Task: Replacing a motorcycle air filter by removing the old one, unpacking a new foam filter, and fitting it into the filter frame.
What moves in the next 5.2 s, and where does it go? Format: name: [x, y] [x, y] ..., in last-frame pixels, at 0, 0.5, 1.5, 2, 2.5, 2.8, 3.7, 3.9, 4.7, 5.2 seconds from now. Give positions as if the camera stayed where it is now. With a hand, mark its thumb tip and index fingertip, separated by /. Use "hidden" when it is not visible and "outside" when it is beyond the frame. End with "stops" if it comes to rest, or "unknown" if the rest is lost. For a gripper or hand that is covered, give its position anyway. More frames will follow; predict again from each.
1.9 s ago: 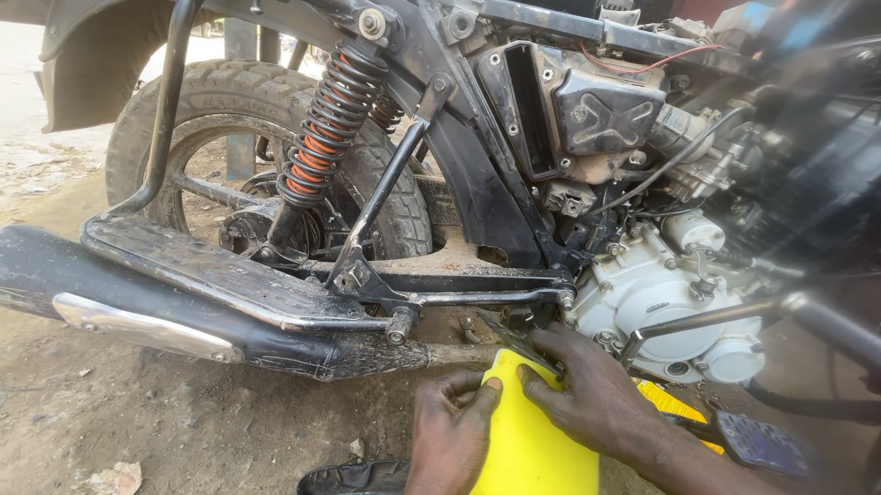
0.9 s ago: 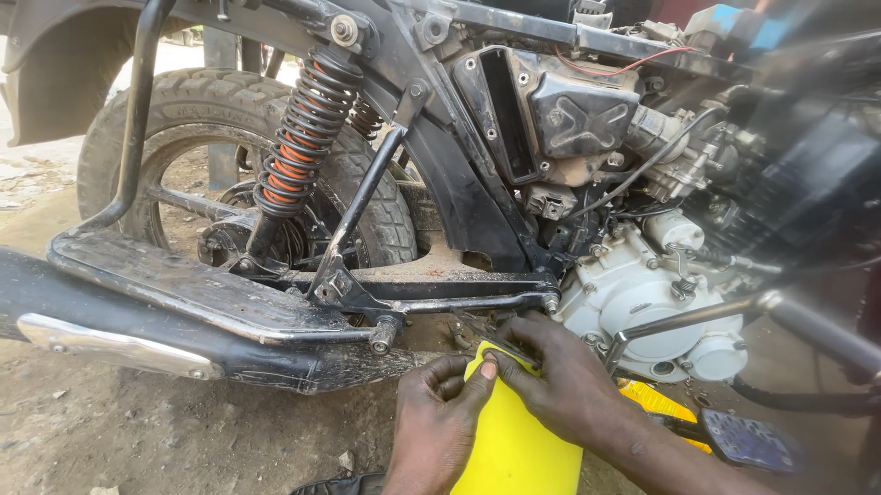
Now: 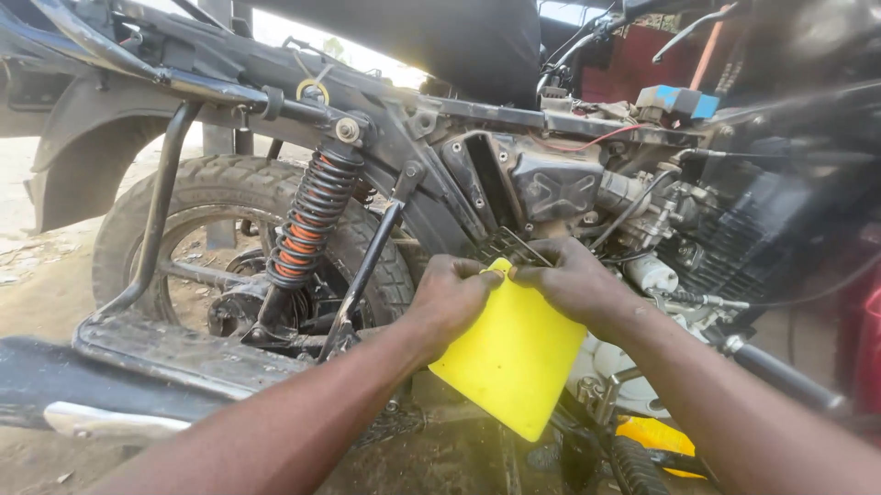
yellow foam air filter: [508, 351] [508, 346] [479, 327] [472, 326] [477, 335] [474, 341] [496, 364] [499, 362] [503, 345] [508, 340]
black plastic grid filter frame: [518, 249] [508, 239] [490, 333] [481, 322] [489, 334] [494, 325] [514, 331] [505, 316] [517, 348] [520, 342]
left hand: [497, 273]/[500, 282] [492, 266]/[495, 271] [454, 282]/[464, 290] [443, 285]/[447, 289] [439, 292]/[446, 297] [443, 296]/[448, 300] [476, 312]/[478, 307] [481, 306]/[479, 302] [483, 294]/[486, 295] [490, 289]/[499, 287]
right hand: [517, 273]/[505, 269] [516, 265]/[506, 261] [487, 374]/[489, 316] [489, 379]/[494, 302] [527, 396]/[502, 317] [507, 374]/[500, 327] [502, 333]/[501, 313] [515, 322]/[499, 288] [510, 329]/[499, 289] [518, 319]/[500, 276]

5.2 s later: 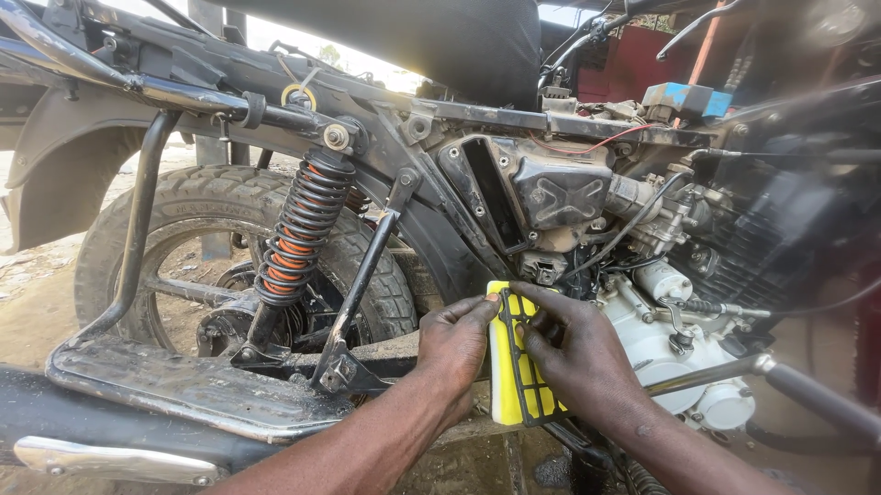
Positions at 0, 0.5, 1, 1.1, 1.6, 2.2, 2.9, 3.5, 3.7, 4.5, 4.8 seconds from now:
yellow foam air filter: [518, 355] [519, 353] [531, 342] [535, 339] [532, 335] [532, 357] [543, 375] [496, 332] [511, 339] [514, 373] [515, 378]
black plastic grid filter frame: [531, 357] [533, 356] [546, 350] [550, 346] [543, 340] [537, 360] [541, 378] [493, 337] [511, 345] [517, 378] [521, 384]
left hand: [497, 300]/[507, 298] [502, 294]/[514, 299] [530, 293]/[544, 283] [527, 296]/[542, 277] [533, 302]/[553, 268] [538, 305]/[533, 292] [530, 318]/[530, 307] [454, 296]/[463, 285] [457, 321]/[466, 309] [508, 322]/[502, 307] [514, 315]/[509, 310]
right hand: [529, 332]/[507, 286] [531, 328]/[515, 286] [544, 310]/[529, 270] [549, 307]/[534, 267] [543, 306]/[527, 296] [535, 333]/[533, 283] [533, 297]/[529, 311] [536, 322]/[535, 322] [539, 325]/[537, 325] [522, 331]/[522, 313] [523, 328]/[525, 312]

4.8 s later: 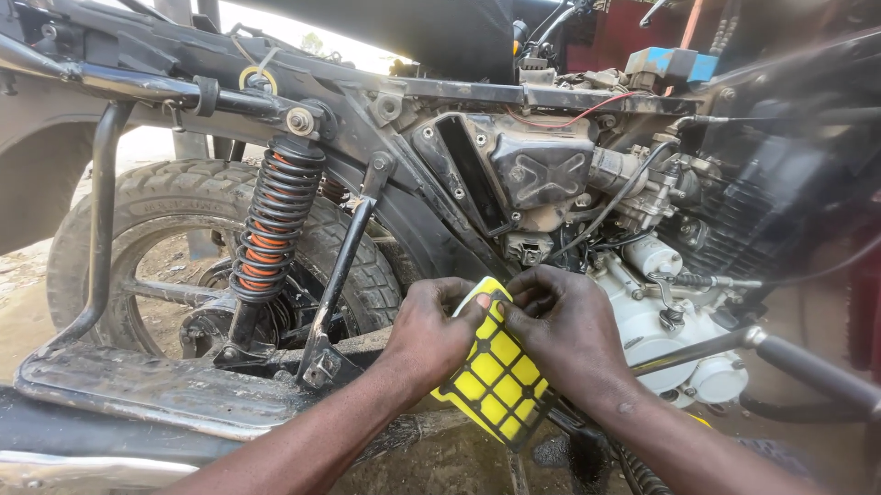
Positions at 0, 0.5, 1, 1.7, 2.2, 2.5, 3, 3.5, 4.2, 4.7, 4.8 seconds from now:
yellow foam air filter: [498, 363] [494, 366] [504, 371] [517, 352] [526, 338] [523, 349] [493, 341] [492, 340] [484, 342] [470, 320] [465, 318]
black plastic grid filter frame: [504, 368] [496, 368] [510, 371] [522, 353] [529, 345] [526, 350] [493, 344] [492, 345] [484, 345] [471, 324] [466, 322]
left hand: [493, 298]/[490, 294] [479, 305]/[487, 315] [486, 300]/[493, 298] [499, 288]/[510, 287] [510, 291]/[517, 271] [516, 289]/[514, 271] [485, 298]/[484, 285] [485, 315]/[482, 289] [470, 319]/[462, 306] [454, 302]/[445, 291] [454, 301]/[446, 289]
right hand: [505, 311]/[507, 295] [499, 313]/[497, 311] [507, 310]/[498, 300] [521, 298]/[516, 286] [524, 294]/[523, 272] [522, 287]/[515, 295] [520, 327]/[507, 319] [516, 321]/[510, 321] [532, 318]/[529, 312] [523, 297]/[531, 271] [528, 288]/[530, 271]

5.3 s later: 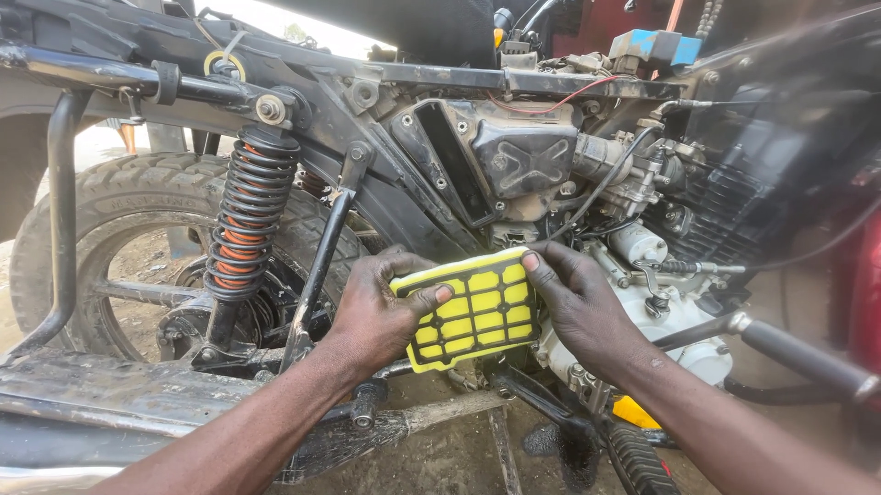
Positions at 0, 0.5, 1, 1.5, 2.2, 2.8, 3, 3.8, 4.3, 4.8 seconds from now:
yellow foam air filter: [468, 309] [493, 325] [484, 349] [483, 347] [484, 338] [489, 339] [488, 342] [489, 330] [473, 328] [479, 319]
black plastic grid filter frame: [468, 312] [493, 327] [485, 352] [486, 350] [487, 342] [491, 342] [491, 344] [490, 332] [475, 331] [482, 322]
left hand: [453, 288]/[444, 275] [469, 313]/[464, 296] [478, 305]/[491, 266] [493, 276]/[505, 264] [497, 277]/[497, 275] [485, 269]/[489, 260] [488, 271]/[493, 262] [490, 256]/[493, 252] [475, 260]/[474, 253] [479, 260]/[487, 255]
right hand: [527, 256]/[509, 254] [531, 253]/[514, 263] [505, 294]/[514, 284] [515, 291]/[515, 282] [513, 285]/[520, 274] [496, 266]/[483, 279] [495, 270]/[485, 282] [489, 254]/[485, 267] [485, 269]/[483, 256] [494, 274]/[488, 256]

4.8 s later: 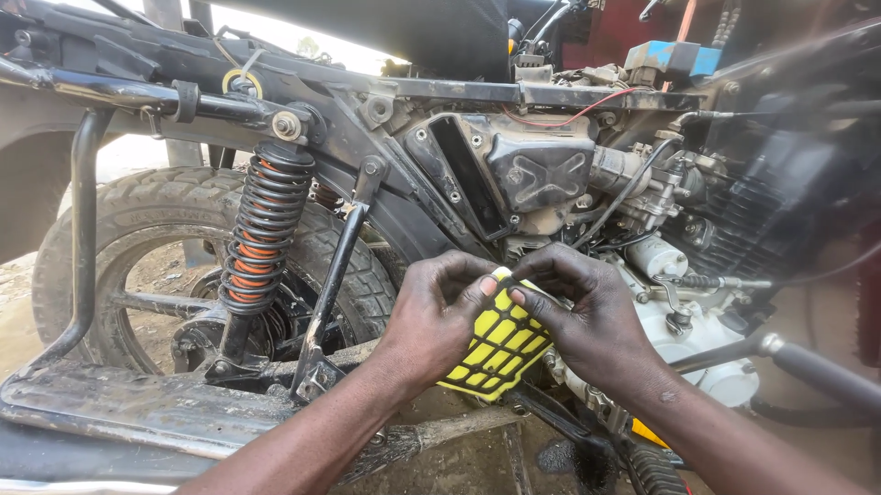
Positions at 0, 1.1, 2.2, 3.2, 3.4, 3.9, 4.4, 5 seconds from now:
yellow foam air filter: [498, 338] [491, 332] [496, 355] [491, 348] [500, 352] [504, 344] [500, 371] [513, 356]
black plastic grid filter frame: [501, 341] [494, 339] [502, 358] [495, 352] [504, 354] [505, 347] [500, 372] [513, 358]
left hand: [498, 277]/[506, 272] [509, 276]/[514, 283] [507, 293]/[520, 276] [514, 290]/[519, 269] [518, 289]/[516, 263] [515, 279]/[507, 274] [508, 295]/[503, 301] [519, 316]/[510, 307]
right hand: [513, 292]/[507, 273] [521, 298]/[521, 293] [517, 295]/[516, 295] [512, 289]/[521, 293] [519, 288]/[518, 284] [507, 282]/[521, 278] [504, 298]/[497, 298] [511, 289]/[504, 279]

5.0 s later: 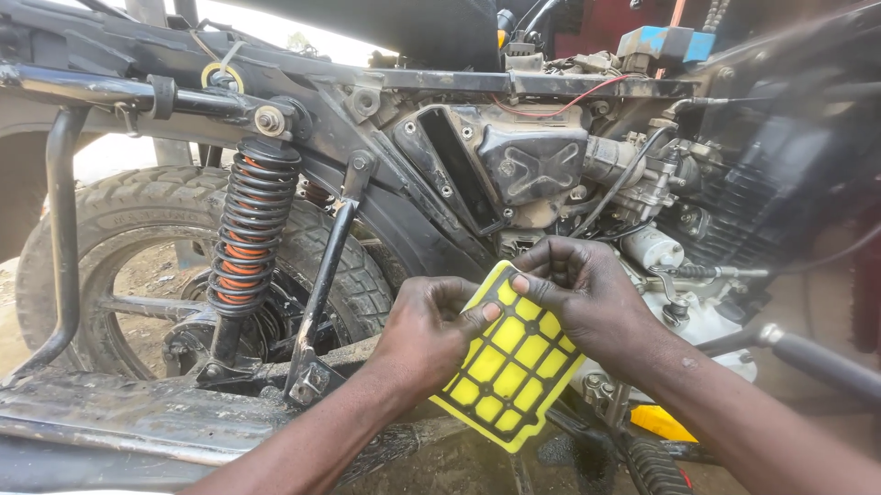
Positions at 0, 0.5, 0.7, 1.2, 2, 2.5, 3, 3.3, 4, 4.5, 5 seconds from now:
yellow foam air filter: [509, 357] [517, 359] [519, 366] [514, 379] [482, 353] [485, 368] [483, 368] [486, 372] [479, 376] [490, 374] [498, 374]
black plastic grid filter frame: [509, 359] [517, 362] [520, 369] [516, 380] [485, 357] [492, 371] [491, 369] [491, 373] [480, 377] [490, 385] [505, 390]
left hand: [515, 316]/[506, 306] [517, 310]/[505, 303] [531, 310]/[518, 305] [519, 308]/[510, 312] [497, 300]/[483, 285] [495, 294]/[491, 287] [469, 298]/[483, 298] [472, 297]/[476, 303] [489, 310]/[491, 307] [506, 364]/[492, 352] [503, 385]/[499, 391]
right hand: [506, 288]/[499, 278] [507, 280]/[498, 289] [508, 277]/[503, 292] [506, 278]/[502, 291] [512, 297]/[507, 282] [513, 303]/[504, 292] [501, 308]/[493, 297] [495, 315]/[488, 301] [499, 319]/[489, 304] [495, 358]/[506, 351] [517, 387]/[535, 390]

